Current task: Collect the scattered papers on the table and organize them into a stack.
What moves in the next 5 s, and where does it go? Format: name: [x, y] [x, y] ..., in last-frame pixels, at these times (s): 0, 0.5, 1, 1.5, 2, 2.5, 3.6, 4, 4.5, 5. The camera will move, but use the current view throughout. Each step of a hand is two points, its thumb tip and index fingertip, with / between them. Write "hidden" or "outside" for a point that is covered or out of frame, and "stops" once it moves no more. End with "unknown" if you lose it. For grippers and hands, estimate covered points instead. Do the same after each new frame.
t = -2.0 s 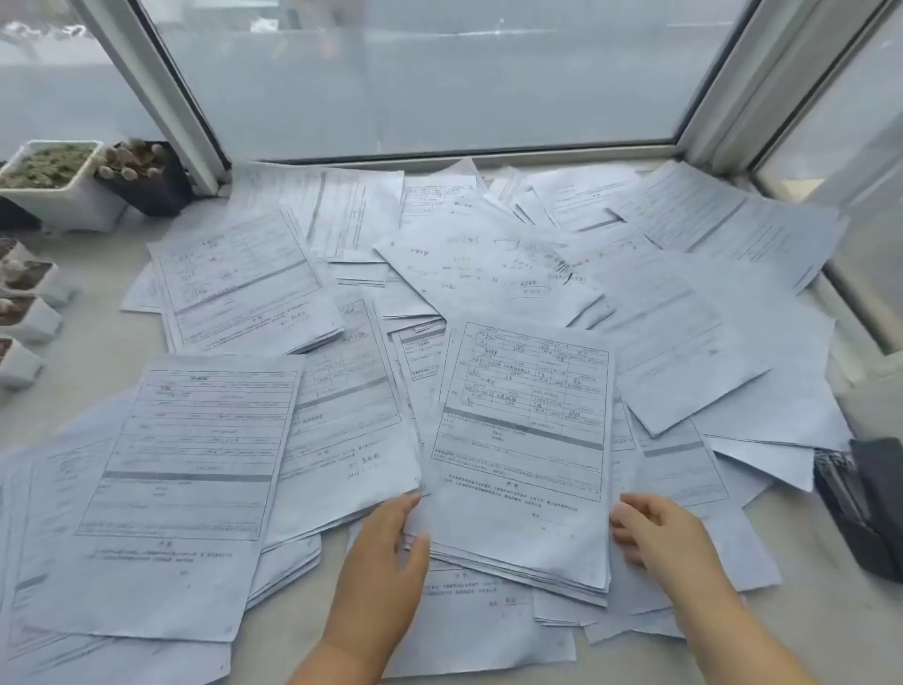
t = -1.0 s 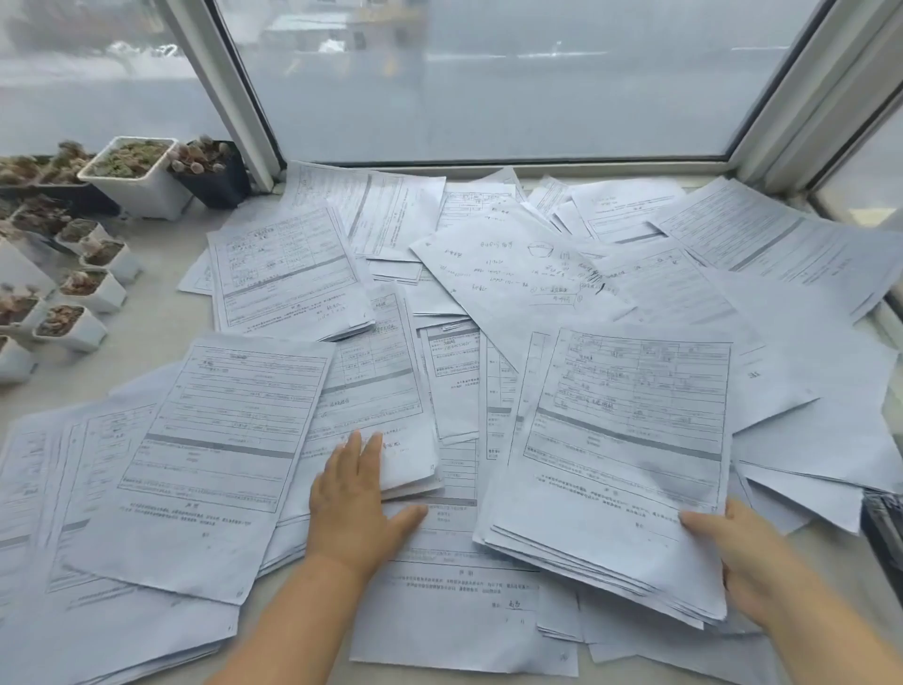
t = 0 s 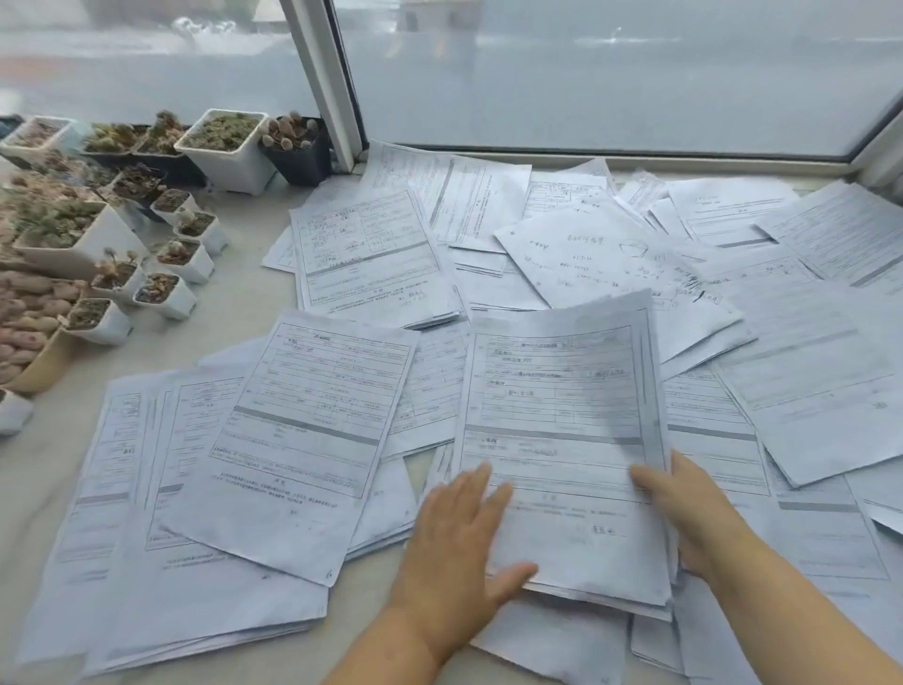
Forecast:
stack of printed forms: [562, 455] [559, 476] [551, 452] [680, 511] [665, 497] [661, 500] [539, 447] [544, 450] [543, 478] [536, 502]
printed form with gray band: [299, 435] [299, 435] [314, 425] [536, 447] [643, 492] [656, 478] hidden hidden hidden hidden
printed form with table: [430, 388] [430, 388] [430, 388] [430, 388] [430, 388] [399, 389] [540, 434] [545, 429] hidden hidden
filled-in form sheets: [374, 261] [374, 261] [374, 261] [374, 261] [374, 261] [374, 261] [374, 261] [349, 241] [550, 457] [546, 488]
left hand: [529, 574]/[504, 496] [328, 544]/[303, 471] [286, 492]/[303, 460] [570, 563]/[588, 477] [598, 506]/[563, 444] [469, 411]/[439, 361] [430, 342]/[387, 278] [364, 291]/[371, 256] [552, 668]/[572, 561] [329, 618]/[261, 519]
right hand: [628, 481]/[616, 467] [620, 506]/[611, 487] [606, 485]/[597, 470] [722, 546]/[708, 530] [744, 541]/[732, 527] [713, 536]/[720, 515] [596, 481]/[583, 459] [598, 479]/[586, 454] [601, 483]/[578, 485] [589, 573]/[574, 547]

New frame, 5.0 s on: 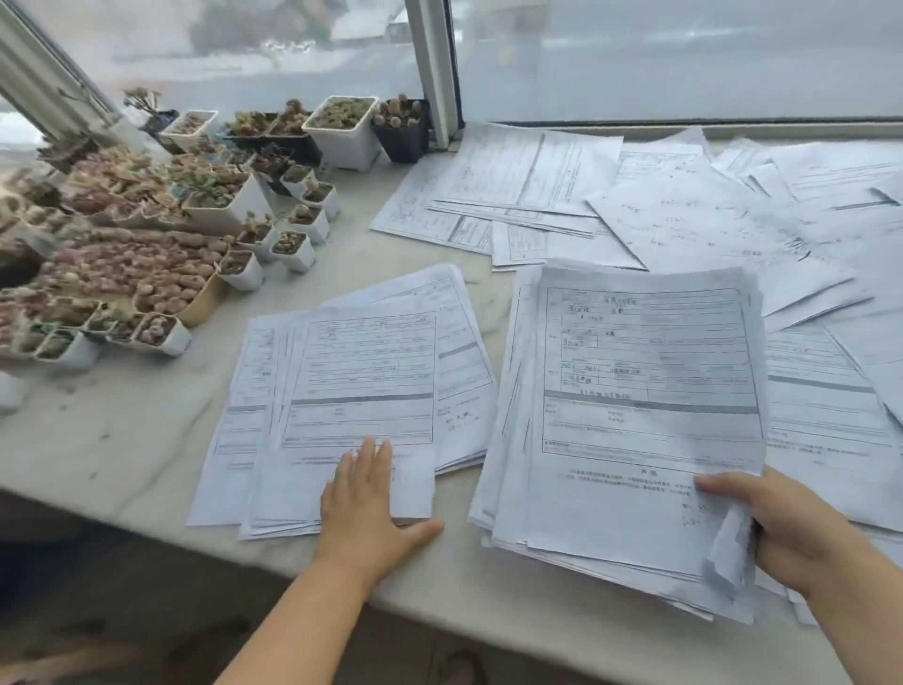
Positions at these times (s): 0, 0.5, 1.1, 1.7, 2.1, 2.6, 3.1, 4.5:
stack of printed forms: [635, 431] [626, 464] [621, 484] [631, 472] [699, 493] [501, 460] [531, 453] [352, 265]
filled-in form sheets: [646, 417] [635, 446] [628, 466] hidden hidden hidden hidden hidden
bundle of printed forms: [353, 410] [353, 410] [335, 383] [638, 464] [705, 486] hidden hidden hidden
signed form sheets: [459, 364] [459, 364] [459, 364] [459, 364] [427, 357] [502, 406] [541, 446] hidden
white printed form: [240, 417] [240, 417] [240, 417] [240, 417] [240, 417] [240, 417] [240, 417] [415, 293]
left hand: [443, 510]/[380, 429] [393, 516]/[363, 461] [334, 457]/[348, 425] [570, 517]/[541, 451] [432, 435]/[419, 385] [483, 540]/[524, 463] [365, 494]/[295, 442] [281, 344]/[274, 321]
right hand: [692, 491]/[677, 467] [682, 517]/[663, 490] [677, 515]/[655, 509] [691, 519]/[683, 504] [766, 542]/[754, 524] [592, 410]/[569, 435] [580, 475]/[568, 466] [419, 328]/[407, 297]

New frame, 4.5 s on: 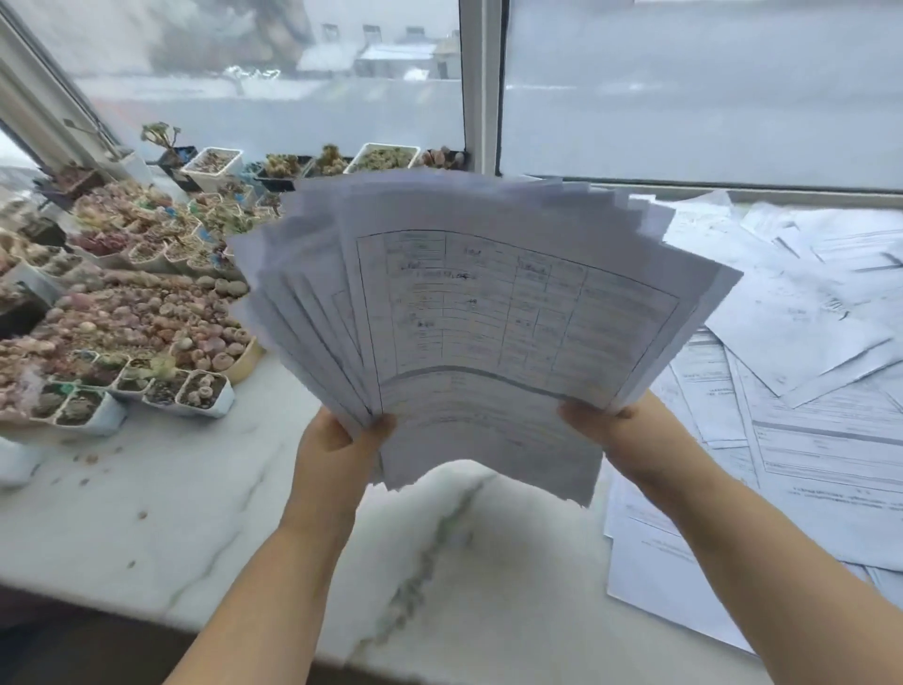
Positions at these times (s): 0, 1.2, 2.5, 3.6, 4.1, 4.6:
stack of printed forms: [487, 339] [430, 455] [411, 452] stops
white printed form: [501, 353] [430, 455] [412, 451] stops
sheaf of printed forms: [670, 544] [670, 544] [781, 519] [717, 512] [725, 558] [720, 593]
printed form sheet: [825, 459] [825, 459] [768, 474] [655, 509] [662, 541] hidden
few printed forms: hidden outside outside outside outside [624, 528]
left hand: [400, 420]/[385, 393] [364, 497]/[343, 468] [653, 518]/[647, 529] [613, 540]/[617, 528] [616, 568]/[619, 549] [614, 589]/[627, 584]
right hand: [556, 403]/[548, 373] [569, 465]/[572, 447] [844, 587]/[787, 542] [849, 620]/outside outside outside/[623, 616]

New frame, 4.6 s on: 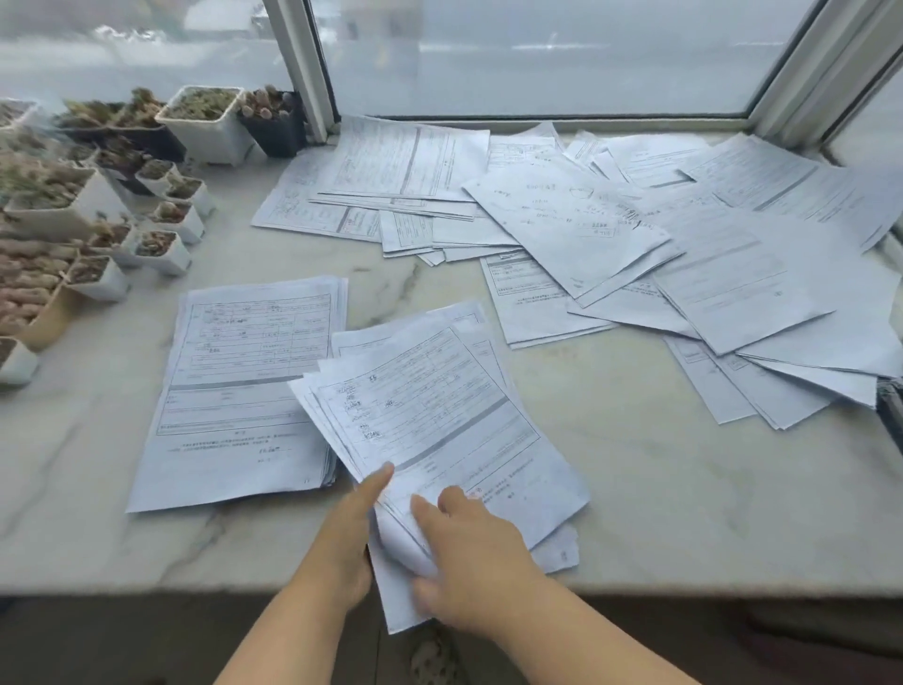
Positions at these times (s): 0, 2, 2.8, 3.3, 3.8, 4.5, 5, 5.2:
sheaf of printed forms: [444, 445] [451, 263] [443, 272] [284, 367] [245, 389] stops
signed printed form: [533, 299] [533, 299] [533, 299] [533, 299] [533, 299] [534, 306] [524, 327] [501, 348]
sheets with handwritten scribbles: [567, 223] [567, 223] [567, 223] [567, 223] [567, 223] [567, 223] [563, 231] [559, 241]
left hand: [397, 471]/[418, 468] [372, 310]/[365, 279] [360, 330]/[358, 300] [165, 391]/[179, 368] [369, 338]/[376, 311] [526, 284]/[526, 279] [487, 329]/[493, 317] [473, 352]/[471, 344]
right hand: [415, 567]/[409, 493] [505, 243]/[501, 235] [482, 301]/[468, 284] [343, 376]/[311, 366] [550, 299]/[542, 288] [619, 259]/[623, 263] [628, 236]/[632, 239] [618, 266]/[611, 260]

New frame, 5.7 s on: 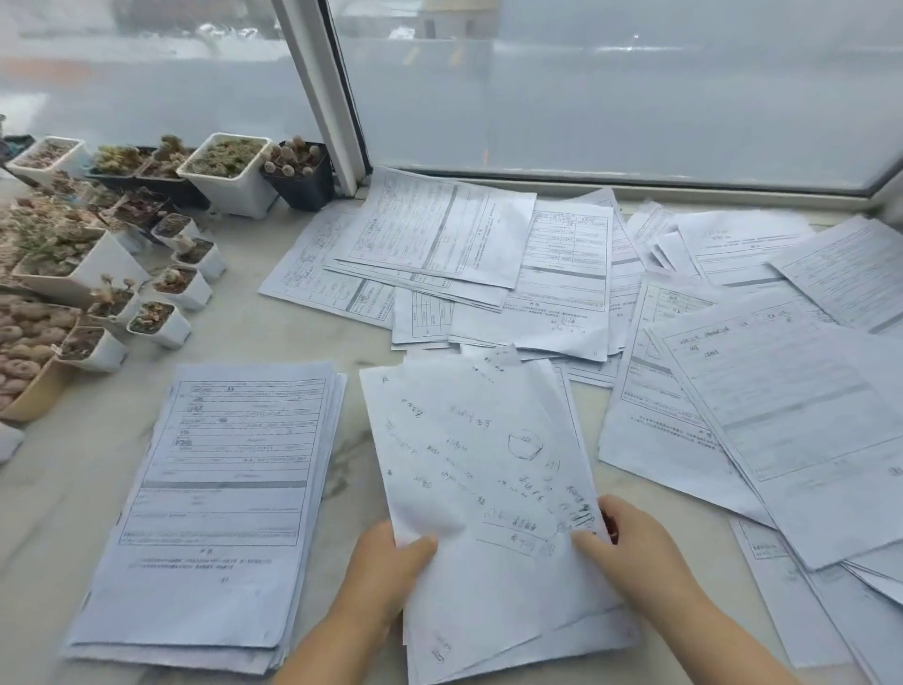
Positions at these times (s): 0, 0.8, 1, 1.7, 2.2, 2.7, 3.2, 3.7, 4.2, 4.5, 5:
sheets with handwritten scribbles: [491, 508] [453, 388] [461, 431] [480, 524] [487, 519] [429, 422] [262, 500] [229, 479] stops
batch of printed forms: [440, 233] [440, 233] [440, 233] [440, 233] [440, 233] [440, 233] [440, 233] [440, 233] [437, 224] [420, 236] [572, 320]
left hand: [437, 545]/[446, 530] [356, 444]/[354, 416] [362, 458]/[353, 438] [353, 532]/[361, 522] [384, 509]/[399, 504] [333, 442]/[330, 412] [180, 493]/[146, 452] [400, 300]/[404, 303] [439, 259]/[439, 263] [419, 284]/[419, 273] [511, 312]/[519, 281]
right hand: [580, 535]/[581, 535] [505, 432]/[490, 405] [519, 441]/[509, 446] [572, 508]/[560, 523] [550, 498]/[542, 481] [494, 409]/[486, 401] [446, 437]/[436, 429] [530, 327]/[532, 297] [498, 267]/[489, 248] [508, 243]/[507, 223] [613, 329]/[602, 324]

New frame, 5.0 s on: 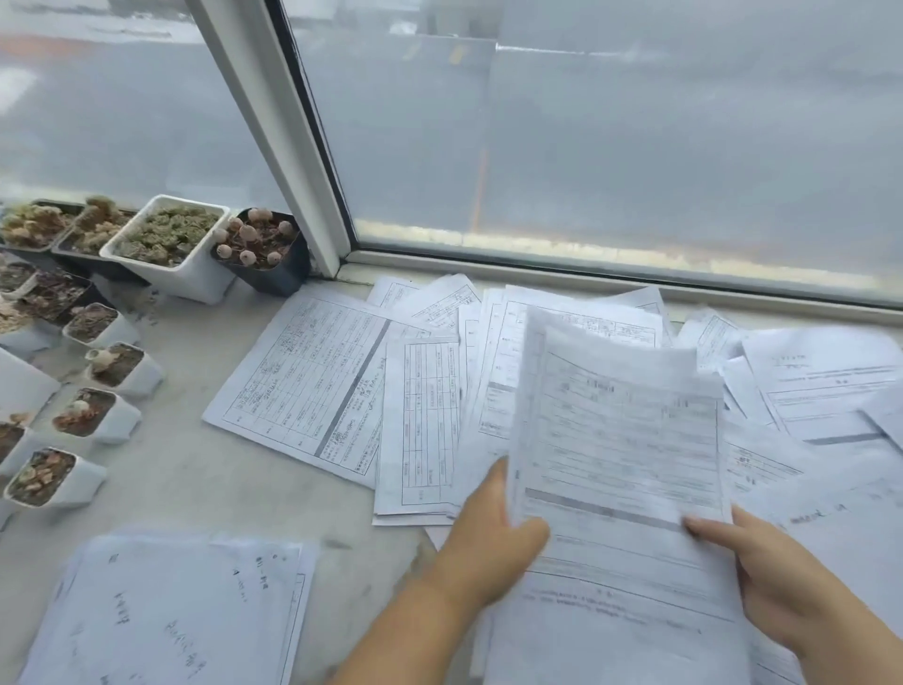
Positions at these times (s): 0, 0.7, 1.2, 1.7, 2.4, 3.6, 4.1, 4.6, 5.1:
batch of printed forms: [621, 508] [583, 424] [582, 558] outside [564, 642] outside [153, 666] stops
densely printed form sheets: [420, 424] [420, 424] [420, 424] [420, 424] [420, 424] [420, 424] [420, 424] [509, 449] [362, 354]
form sheets with handwriting: [310, 381] [310, 381] [310, 381] [310, 381] [310, 381] [310, 381] [310, 381] [310, 381] [324, 407]
left hand: [543, 517]/[553, 464] [486, 415]/[484, 420] [435, 572]/[456, 546] outside outside outside [243, 601]/[223, 538] [300, 475]/[307, 465] [317, 438]/[326, 436]
right hand: [678, 528]/[659, 510] [646, 420]/[636, 400] [682, 563]/[659, 535] outside outside outside [531, 579]/[551, 516] [543, 579]/[551, 555] [435, 415]/[449, 416]

